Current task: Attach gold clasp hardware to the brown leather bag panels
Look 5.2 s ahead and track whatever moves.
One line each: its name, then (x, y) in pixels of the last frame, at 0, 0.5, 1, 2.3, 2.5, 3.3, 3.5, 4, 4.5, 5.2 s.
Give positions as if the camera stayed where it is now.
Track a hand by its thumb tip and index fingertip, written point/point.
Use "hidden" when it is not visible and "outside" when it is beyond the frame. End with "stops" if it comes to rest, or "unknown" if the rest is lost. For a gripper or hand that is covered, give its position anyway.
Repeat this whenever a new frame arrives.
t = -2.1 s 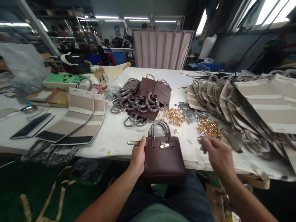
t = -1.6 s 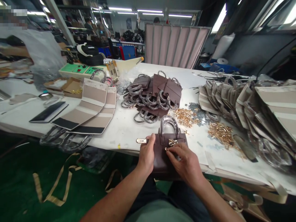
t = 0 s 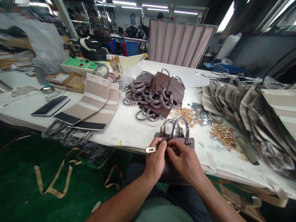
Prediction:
brown leather handbag: (173, 155) (174, 154) (178, 148) (178, 145) (182, 151) (181, 155) (181, 155) (185, 154) (187, 158) (190, 158)
small gold strap fitting: hidden hidden hidden hidden hidden (199, 142) (197, 142) (203, 143) (202, 144) (206, 146)
left hand: (164, 141)/(167, 144) (168, 141)/(170, 144) (169, 134)/(168, 135) (186, 146)/(184, 141) (185, 144)/(188, 139) (191, 141)/(192, 134) (190, 140)/(193, 133) (194, 141)/(198, 135) (198, 141)/(201, 140) (204, 146)/(204, 146)
right hand: (169, 148)/(166, 147) (171, 146)/(172, 142) (171, 140)/(168, 138) unknown

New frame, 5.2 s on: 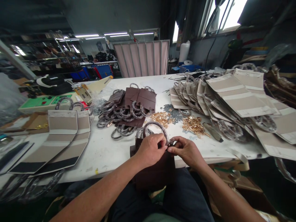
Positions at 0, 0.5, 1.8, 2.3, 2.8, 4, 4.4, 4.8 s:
brown leather handbag: (154, 163) (143, 168) (110, 157) hidden hidden (145, 164) stops
beige striped bag panel: (51, 141) (51, 141) (38, 158) (55, 151) (59, 133) (54, 140) stops
stack of beige striped panels: (81, 136) (81, 136) (81, 136) (76, 138) (82, 121) (80, 124) stops
gold turn-lock clasp: hidden hidden hidden hidden hidden (161, 139) (149, 159) (149, 166)
small gold strap fitting: (168, 146) (162, 148) hidden hidden hidden hidden hidden hidden
left hand: (165, 147)/(162, 148) (156, 144)/(151, 143) (18, 127)/(15, 126) (89, 136)/(66, 134) (89, 126)/(73, 121) (145, 157)/(145, 150) (148, 162)/(151, 158) (149, 168)/(151, 163)
right hand: (168, 148)/(169, 143) (166, 148)/(169, 140) (128, 148)/(131, 154) unknown

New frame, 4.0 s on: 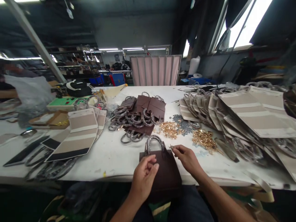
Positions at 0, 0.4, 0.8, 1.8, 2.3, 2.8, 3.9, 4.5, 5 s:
brown leather handbag: (162, 173) (162, 173) (162, 173) (162, 173) (162, 173) (154, 171) stops
gold turn-lock clasp: (172, 148) (162, 166) (162, 173) (165, 181) (162, 169) (164, 160) (160, 157) (160, 159) hidden
left hand: (157, 164)/(156, 157) (162, 170)/(163, 166) (163, 175)/(163, 171) (164, 185)/(167, 180) (154, 173)/(153, 160) (150, 164)/(143, 152) (152, 160)/(155, 159) stops
right hand: (173, 148)/(173, 153) (168, 169)/(167, 167) (165, 176)/(167, 180) (170, 177)/(170, 183) (162, 170)/(164, 171) (163, 161)/(164, 161) (162, 159)/(158, 159) stops

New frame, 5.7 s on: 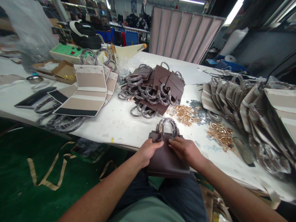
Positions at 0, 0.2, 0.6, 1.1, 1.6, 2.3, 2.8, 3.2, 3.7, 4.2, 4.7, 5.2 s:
brown leather handbag: (167, 154) (167, 156) (167, 153) (172, 154) (183, 160) (173, 157) (172, 154) (173, 156) (173, 157) (175, 159) (177, 158) (178, 158)
gold turn-lock clasp: hidden hidden hidden (169, 137) (178, 142) (172, 140) hidden hidden hidden hidden hidden hidden
small gold strap fitting: hidden hidden hidden hidden hidden (182, 146) (175, 139) (188, 140) (188, 144) (191, 147) hidden hidden
left hand: (166, 143)/(166, 142) (166, 143)/(166, 141) (164, 140)/(164, 137) (165, 138)/(159, 131) (174, 138)/(175, 131) (186, 139)/(186, 139) (202, 125)/(195, 127) (178, 144)/(178, 135) (179, 145)/(181, 136) (182, 143)/(184, 137) (188, 144)/(189, 142) (190, 144)/(191, 146)
right hand: (171, 146)/(169, 144) (171, 145)/(168, 144) (169, 141)/(167, 142) (201, 143)/(201, 138) (231, 149)/(228, 150) (189, 148)/(186, 148) (181, 144)/(177, 143) (190, 140)/(188, 140) (191, 146)/(188, 143) (194, 150)/(191, 146) (194, 150)/(190, 148) (197, 152)/(192, 152)

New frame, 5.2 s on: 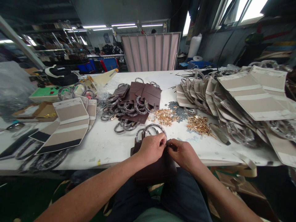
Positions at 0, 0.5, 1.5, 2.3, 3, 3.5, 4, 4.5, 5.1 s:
brown leather handbag: (154, 160) (153, 161) (149, 155) (150, 158) (150, 160) (148, 162) (148, 165) (145, 169) (143, 169)
gold turn-lock clasp: hidden hidden (149, 143) (150, 144) (150, 147) (147, 148) (147, 151) (146, 155) (146, 157)
small gold strap fitting: hidden hidden (160, 140) (158, 143) (158, 144) (155, 145) (153, 149) (151, 152) (149, 153)
small gold strap fitting: hidden hidden hidden hidden (175, 138) (170, 138) (171, 143) (172, 148) (136, 170)
left hand: (163, 143)/(164, 146) (163, 146)/(163, 149) (137, 145)/(137, 141) (137, 151)/(134, 150) (140, 154)/(137, 152) (136, 150)/(132, 145) (129, 155)/(137, 160) (127, 160)/(135, 161) (126, 163)/(134, 163)
right hand: (172, 149)/(168, 150) (167, 148)/(166, 144) (168, 134)/(170, 137) (186, 126)/(190, 125) (177, 139)/(176, 139) (171, 141)/(169, 139) (172, 146)/(172, 145) (174, 148)/(176, 149) (136, 168)/(137, 163)

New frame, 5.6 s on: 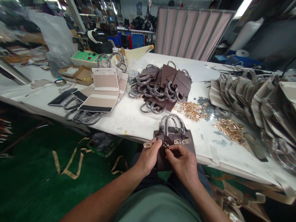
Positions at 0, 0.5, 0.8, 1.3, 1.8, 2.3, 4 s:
brown leather handbag: (173, 148) (174, 148) (175, 147) (176, 147) (176, 144) (175, 143) (150, 144)
small gold strap fitting: (167, 147) (170, 148) (172, 145) (171, 143) (170, 142) (170, 140) hidden
left hand: (160, 140)/(164, 141) (165, 141)/(169, 147) (167, 142)/(171, 146) (170, 140)/(175, 143) (171, 141)/(176, 135) (167, 138)/(170, 136) (118, 130)/(114, 113)
right hand: (167, 149)/(167, 151) (170, 149)/(170, 155) (171, 148)/(172, 145) (173, 147)/(170, 145) (174, 145)/(174, 141) (171, 144)/(170, 142) unknown

